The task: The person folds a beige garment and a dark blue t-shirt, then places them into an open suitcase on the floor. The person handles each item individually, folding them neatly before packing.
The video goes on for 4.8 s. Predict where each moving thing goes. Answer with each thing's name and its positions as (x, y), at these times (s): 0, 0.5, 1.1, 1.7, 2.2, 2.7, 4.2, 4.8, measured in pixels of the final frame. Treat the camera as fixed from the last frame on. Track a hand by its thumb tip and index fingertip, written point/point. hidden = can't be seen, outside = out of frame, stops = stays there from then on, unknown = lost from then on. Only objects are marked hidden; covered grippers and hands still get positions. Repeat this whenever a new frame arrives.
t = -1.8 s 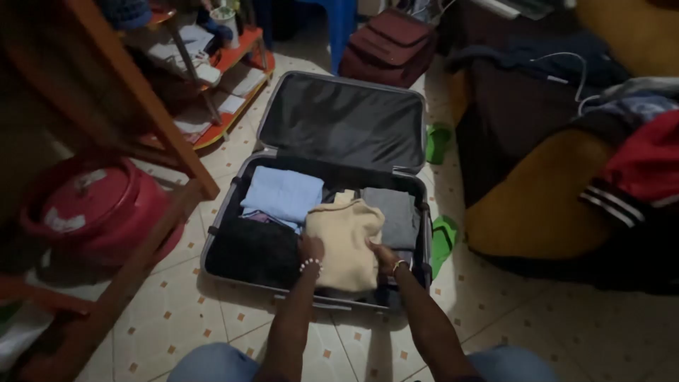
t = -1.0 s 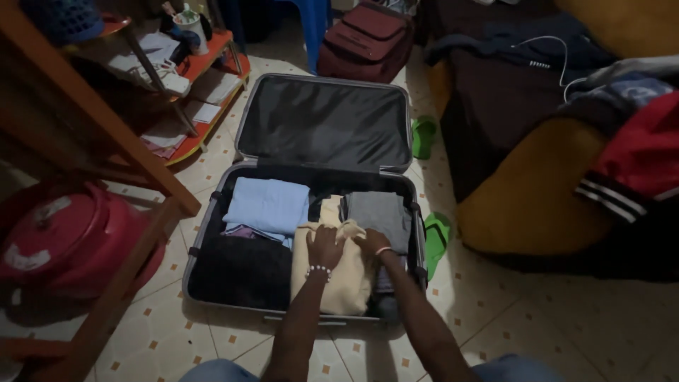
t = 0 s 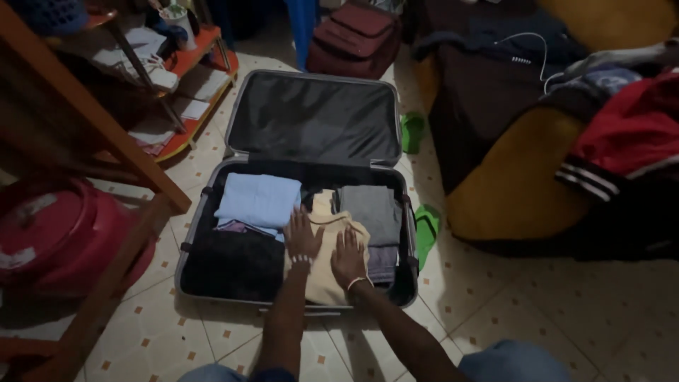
left hand: (325, 226)/(302, 206) (325, 242)/(318, 231) (365, 80)/(355, 33) outside outside outside outside unknown
right hand: (333, 250)/(340, 231) (329, 251)/(333, 237) (409, 121)/(424, 62) outside outside outside outside outside

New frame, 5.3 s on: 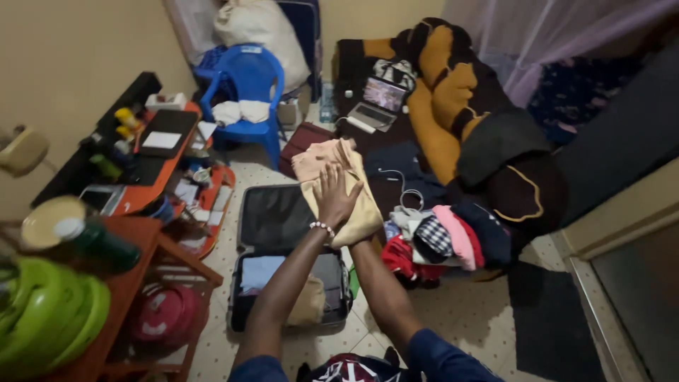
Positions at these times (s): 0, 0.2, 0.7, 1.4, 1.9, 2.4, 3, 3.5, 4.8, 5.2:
beige long-sleeved top with pinkish hem: (339, 191) (326, 194) (300, 209) (280, 203) (281, 207) (276, 211) (260, 209) (247, 200) (270, 219) (262, 229)
left hand: (362, 187)/(340, 166) (321, 175)/(312, 160) (291, 183)/(292, 177) (266, 194)/(287, 192) (252, 206)/(269, 200) (249, 213)/(264, 207) (238, 177)/(252, 170) (249, 164)/(254, 154) (273, 204)/(275, 194) (168, 168)/(179, 172)
right hand: (340, 183)/(328, 180) (327, 182)/(314, 180) (327, 181)/(311, 181) (333, 170)/(318, 168) (353, 172)/(331, 162) (347, 171)/(320, 163) (350, 234)/(335, 228) (289, 195)/(297, 179) (287, 190)/(283, 188) (372, 161)/(370, 160)

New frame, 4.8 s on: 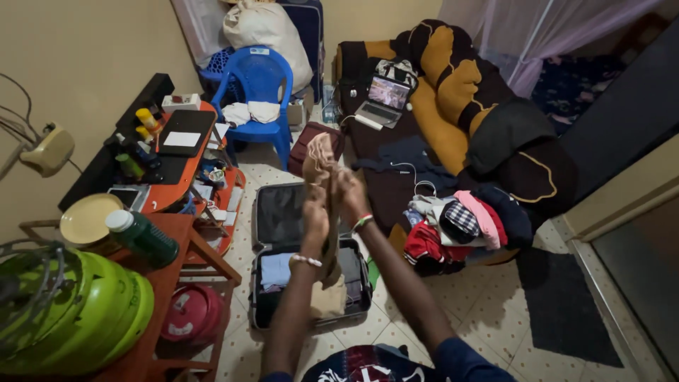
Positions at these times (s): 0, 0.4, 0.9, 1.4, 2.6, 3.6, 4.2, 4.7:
beige long-sleeved top with pinkish hem: (328, 202) (323, 212) (320, 183) (318, 158) (313, 155) (323, 160) (320, 166) (315, 167)
left hand: (320, 192)/(319, 182) (221, 162)/(229, 166) (213, 136)/(215, 133) (197, 123)/(203, 125) (247, 95)/(255, 102) (290, 151)/(295, 148) (281, 143)/(277, 143) (255, 130)/(258, 131)
right hand: (339, 174)/(333, 173) (413, 140)/(409, 140) (424, 128)/(421, 122) (424, 107)/(412, 100) (348, 89)/(346, 91) (336, 98)/(331, 94) (333, 114)/(327, 110) (344, 112)/(341, 106)

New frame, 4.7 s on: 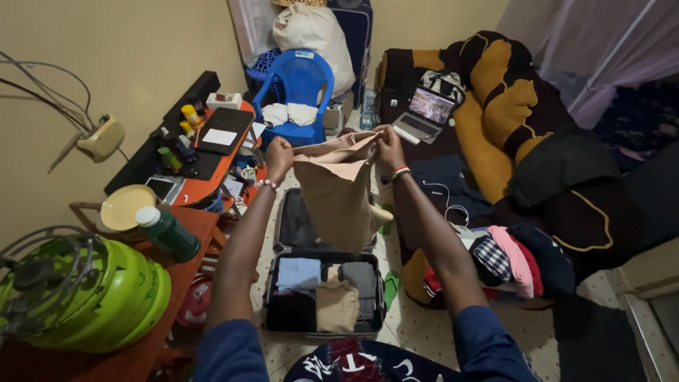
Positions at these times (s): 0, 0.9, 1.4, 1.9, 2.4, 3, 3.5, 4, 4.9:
beige long-sleeved top with pinkish hem: (339, 191) (341, 192) (355, 198) (341, 212) (344, 207) (330, 199) (332, 205) (339, 201) (326, 189)
left hand: (285, 147)/(288, 147) (300, 160)/(304, 148) (338, 161)/(343, 156) (350, 157)/(350, 154) (312, 188)/(315, 179) (292, 158)/(292, 148) (292, 160)/(296, 156) (297, 156)/(290, 154) (291, 151)/(301, 148)
right hand: (378, 138)/(375, 131) (363, 142)/(354, 137) (371, 141)/(368, 144) (353, 165)/(349, 157) (374, 162)/(363, 154) (378, 156)/(374, 144) (369, 156)/(364, 149) (373, 147)/(368, 142) (356, 180)/(349, 159)

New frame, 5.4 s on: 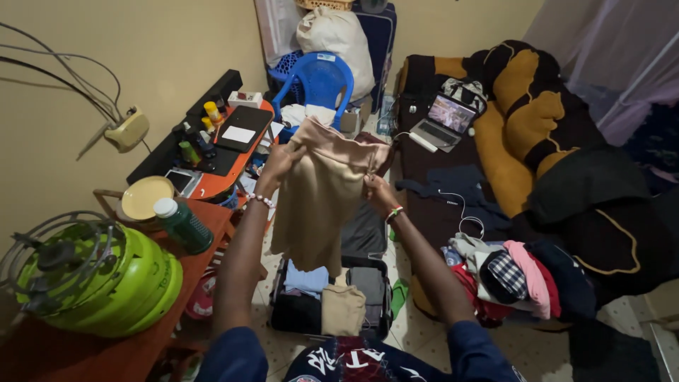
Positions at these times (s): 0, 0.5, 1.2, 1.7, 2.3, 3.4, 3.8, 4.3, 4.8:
beige long-sleeved top with pinkish hem: (323, 193) (328, 205) (342, 203) (336, 216) (331, 213) (340, 197) (331, 183) (327, 193) (313, 194)
left hand: (304, 148)/(304, 155) (281, 143)/(295, 149) (306, 172)/(310, 172) (304, 179)/(307, 179) (300, 173)/(304, 174) (324, 150)/(321, 151) (337, 122)/(331, 121) (303, 117)/(306, 123) (264, 135)/(271, 138)
right hand: (363, 173)/(366, 180) (360, 177)/(353, 171) (392, 155)/(385, 155) (373, 186)/(371, 188) (364, 196)/(367, 200) (389, 180)/(392, 165) (372, 229)/(351, 238) (392, 204)/(374, 190) (439, 202)/(424, 183)

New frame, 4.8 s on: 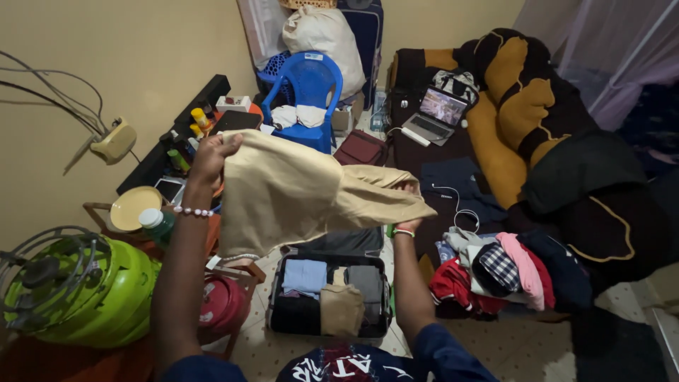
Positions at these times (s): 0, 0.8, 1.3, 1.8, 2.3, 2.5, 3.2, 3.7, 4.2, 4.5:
beige long-sleeved top with pinkish hem: (297, 193) (289, 195) (283, 206) (292, 193) (310, 195) (314, 198) (318, 204) (346, 197) (332, 203) (346, 189)
left hand: (239, 136)/(247, 138) (266, 130)/(272, 132) (257, 139)/(266, 140) (247, 129)/(256, 131) (255, 136)/(263, 139) (254, 138)/(264, 140) (265, 149)/(272, 150) (322, 149)/(330, 160) (331, 170)/(330, 162) (370, 211)/(371, 201)
right hand: (428, 193)/(412, 175) (340, 216)/(321, 216) (339, 204)/(319, 204) (384, 189)/(367, 177) (443, 206)/(431, 186) (469, 201)/(465, 181) (449, 190)/(444, 179) (329, 189)/(349, 163) (364, 190)/(360, 188) (369, 197)/(360, 195)

